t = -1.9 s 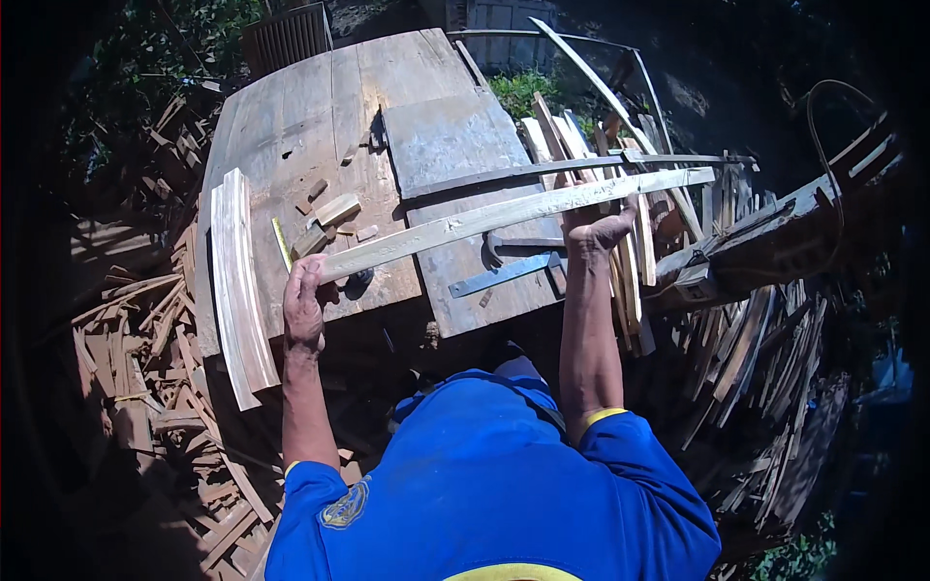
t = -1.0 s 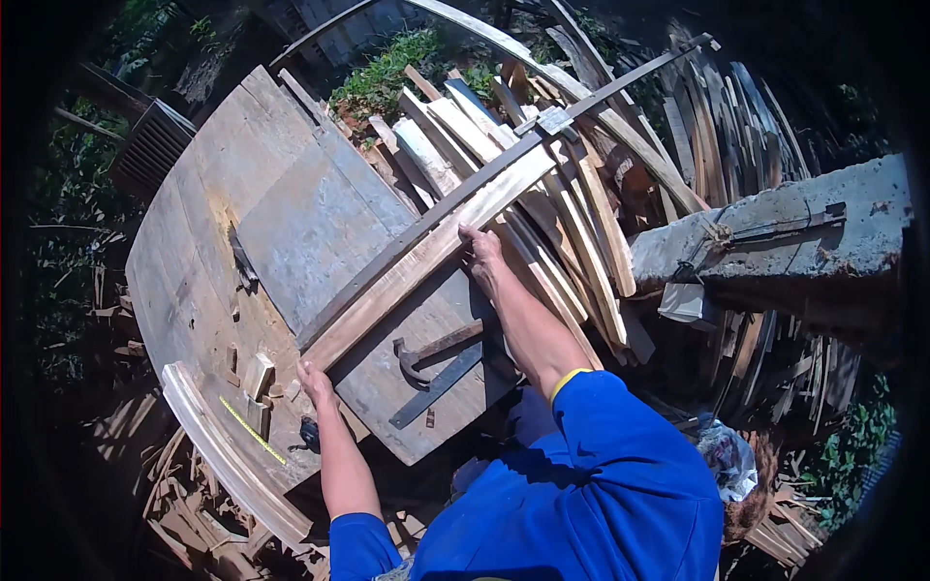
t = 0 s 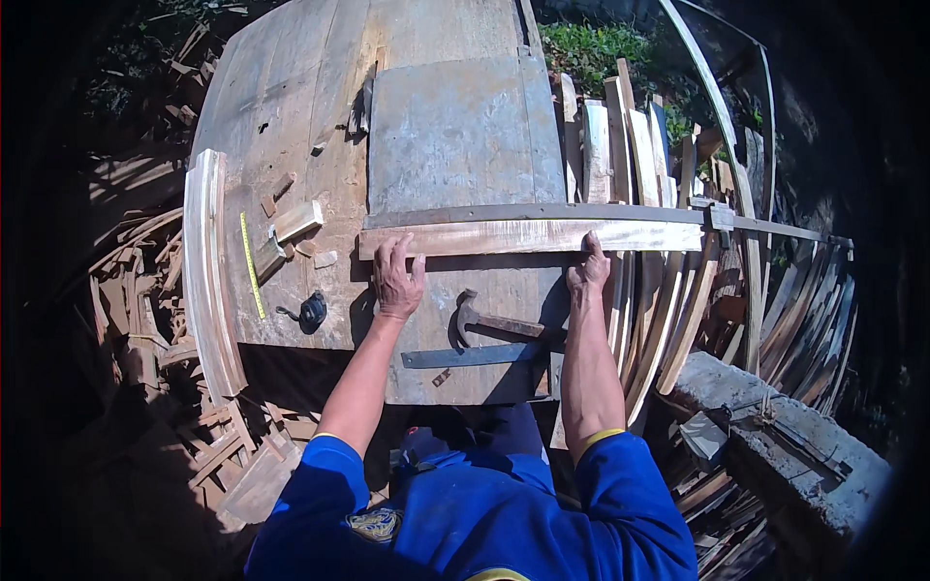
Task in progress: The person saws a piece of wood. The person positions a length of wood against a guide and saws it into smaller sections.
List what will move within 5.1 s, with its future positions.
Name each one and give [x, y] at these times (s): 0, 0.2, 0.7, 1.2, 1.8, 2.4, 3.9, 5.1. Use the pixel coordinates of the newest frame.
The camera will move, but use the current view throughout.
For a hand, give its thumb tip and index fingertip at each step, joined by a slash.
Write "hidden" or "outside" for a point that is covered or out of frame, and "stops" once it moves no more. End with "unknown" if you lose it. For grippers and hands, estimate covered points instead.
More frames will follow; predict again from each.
long pale wooden plank: [532, 235] [549, 233] [565, 222] [537, 236] [525, 233] [528, 210] [529, 201] [543, 213]
grey sliding saw board with metal guide bar: [465, 215] [465, 215] [465, 215] [465, 215] [461, 204] [463, 172] [464, 157] [471, 183]
left hand: [421, 258]/[405, 235] [475, 267]/[473, 209] [454, 252]/[461, 199] [481, 262]/[475, 201] [492, 259]/[486, 200] [488, 233]/[484, 176] [489, 224]/[486, 168] [486, 239]/[491, 187]
right hand: [590, 232]/[591, 228] [578, 231]/[580, 233] [560, 223]/[564, 229] [593, 231]/[589, 229] [637, 228]/[614, 203] [638, 214]/[617, 185] [643, 205]/[633, 181] [628, 213]/[616, 199]

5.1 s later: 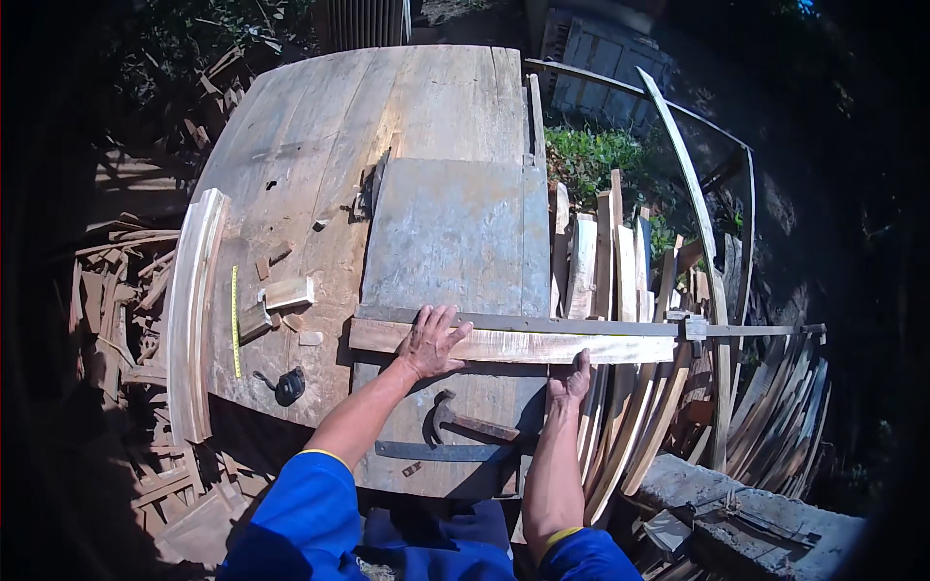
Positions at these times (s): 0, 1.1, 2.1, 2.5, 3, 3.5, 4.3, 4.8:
long pale wooden plank: [511, 347] [439, 322] [494, 339] [493, 347] [475, 348] [469, 346] [476, 337] [481, 311]
grey sliding saw board with metal guide bar: [453, 309] [431, 360] [431, 360] [431, 360] [431, 360] [433, 359] [435, 334] [433, 315]
left hand: [460, 366]/[469, 323] [288, 326]/[268, 324] [318, 329]/[306, 323] [376, 359]/[350, 322] [430, 386]/[416, 325] [428, 383]/[418, 323] [428, 374]/[420, 312] unknown
right hand: [587, 349]/[578, 335] [461, 350]/[458, 303] [487, 358]/[489, 329] [490, 364]/[497, 326] [522, 361]/[548, 332] [606, 365]/[583, 330] [610, 366]/[592, 327] [610, 357]/[596, 314]

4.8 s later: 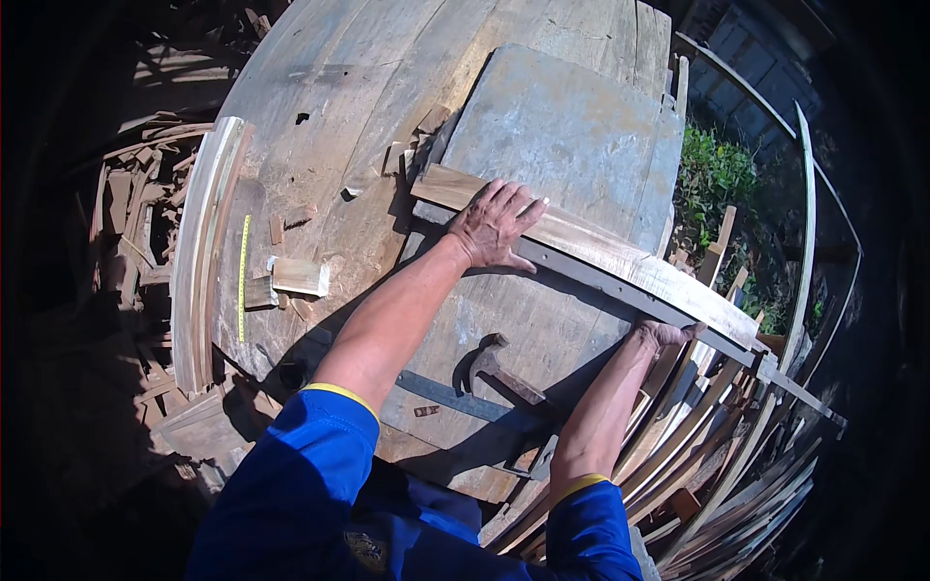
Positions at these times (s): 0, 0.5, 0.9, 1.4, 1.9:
long pale wooden plank: [589, 244] [596, 242] [605, 234] [611, 263] [594, 244]
grey sliding saw board with metal guide bar: [535, 238] [538, 237] [537, 234] [530, 253] [525, 265]
right hand: [707, 323]/[699, 277] [709, 318]/[699, 271] [711, 307]/[703, 269] [711, 313]/[717, 322] [682, 218]/[694, 257]

